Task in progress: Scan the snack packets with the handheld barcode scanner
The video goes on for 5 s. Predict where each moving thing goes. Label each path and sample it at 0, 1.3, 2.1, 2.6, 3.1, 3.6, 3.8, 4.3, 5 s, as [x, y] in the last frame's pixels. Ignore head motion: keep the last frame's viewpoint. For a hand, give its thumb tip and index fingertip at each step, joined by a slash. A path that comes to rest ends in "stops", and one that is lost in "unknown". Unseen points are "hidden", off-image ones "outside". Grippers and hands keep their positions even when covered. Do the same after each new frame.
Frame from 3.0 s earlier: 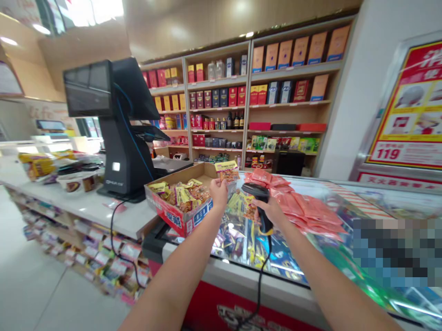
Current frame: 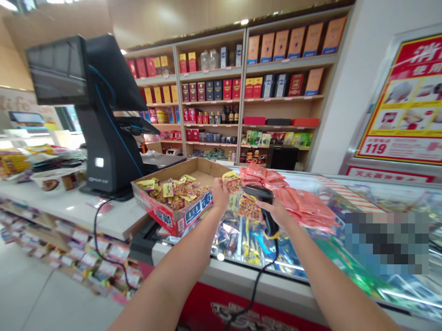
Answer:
black handheld barcode scanner: [264, 202] [270, 199] [269, 201] [262, 208] [261, 208] [255, 201] [240, 195] [236, 198] [277, 201]
yellow-topped snack packet: hidden [249, 199] [229, 185] [225, 184] [225, 184] [226, 177] [203, 168] hidden hidden
left hand: [225, 180]/[225, 182] [249, 196]/[238, 197] [237, 185]/[233, 187] [235, 181]/[235, 184] [234, 182]/[233, 186] [225, 174]/[221, 176] [197, 166]/[197, 170] [189, 169]/[192, 172] [249, 211]/[244, 206]
right hand: [254, 202]/[258, 209] [262, 196]/[263, 202] [261, 200]/[259, 203] [254, 208]/[255, 214] [253, 209]/[255, 216] [247, 201]/[248, 207] [231, 197]/[234, 203] [227, 199]/[230, 203] [268, 200]/[268, 205]

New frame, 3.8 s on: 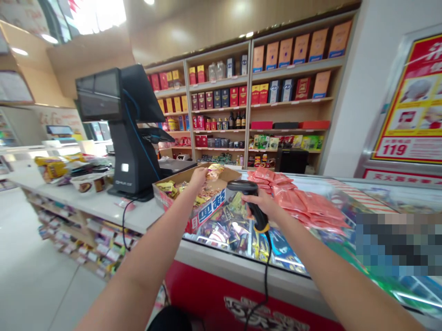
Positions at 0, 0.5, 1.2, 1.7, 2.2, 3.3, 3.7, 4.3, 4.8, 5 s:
black handheld barcode scanner: [249, 196] [246, 198] [285, 202] [281, 208] [280, 209] [239, 195] [250, 197] [283, 200] stops
yellow-topped snack packet: [258, 206] [259, 204] [261, 202] [249, 186] [248, 185] [194, 188] hidden hidden hidden hidden
left hand: [209, 171]/[210, 174] [202, 173]/[204, 176] [258, 213]/[253, 208] [244, 190]/[240, 189] [244, 190]/[240, 189] [197, 184]/[191, 182] [221, 185]/[219, 179] [259, 204]/[252, 202] [245, 193]/[242, 191] [244, 190]/[243, 187]
right hand: [241, 197]/[244, 203] [238, 199]/[240, 204] [275, 201]/[276, 206] [271, 208]/[274, 215] [271, 208]/[275, 216] [230, 195]/[234, 200] [242, 195]/[245, 200] [274, 197]/[275, 203] stops

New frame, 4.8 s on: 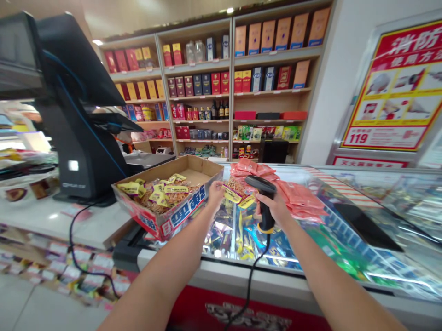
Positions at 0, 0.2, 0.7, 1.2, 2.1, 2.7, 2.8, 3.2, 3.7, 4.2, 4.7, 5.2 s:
black handheld barcode scanner: [264, 196] [264, 196] [262, 199] [259, 203] [258, 205] [240, 189] [229, 185] [229, 185] [264, 193] [258, 197] stops
yellow-topped snack packet: [234, 192] [232, 187] [225, 191] [226, 196] [226, 195] [202, 171] [186, 168] hidden hidden hidden hidden hidden
yellow-topped snack packet: [248, 200] [248, 200] [248, 200] [248, 200] [248, 200] [248, 200] [248, 200] [248, 200] [248, 200] [231, 192] [229, 190] [225, 190]
left hand: [226, 188]/[224, 186] [226, 184]/[225, 182] [230, 186]/[228, 192] [230, 186]/[233, 187] [232, 196]/[232, 197] [196, 169]/[196, 169] [177, 165]/[178, 167] [173, 169]/[173, 166] [244, 199]/[235, 194] [231, 190]/[228, 188] [230, 188]/[229, 187] [228, 186]/[226, 184]
right hand: [254, 194]/[256, 199] [255, 195]/[256, 197] [255, 199]/[255, 202] [252, 205]/[252, 208] [251, 206]/[252, 213] [232, 190]/[232, 192] [220, 187]/[220, 190] [220, 187]/[221, 188] [255, 192]/[255, 194] [249, 198]/[250, 203] stops

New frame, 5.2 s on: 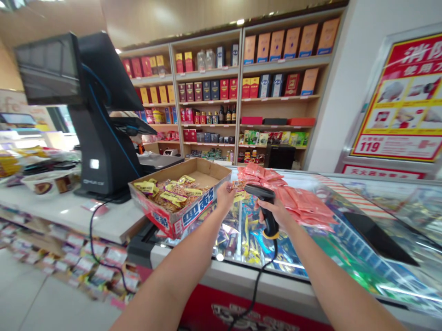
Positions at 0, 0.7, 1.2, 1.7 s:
black handheld barcode scanner: [264, 202] [221, 194] [252, 196] [307, 200]
yellow-topped snack packet: [237, 192] [161, 185] hidden hidden
left hand: [236, 189]/[235, 187] [169, 182]/[166, 179] [227, 188]/[225, 189] [276, 199]/[265, 198]
right hand: [257, 202]/[258, 205] [212, 195]/[214, 200] [244, 196]/[244, 201] [298, 195]/[296, 201]

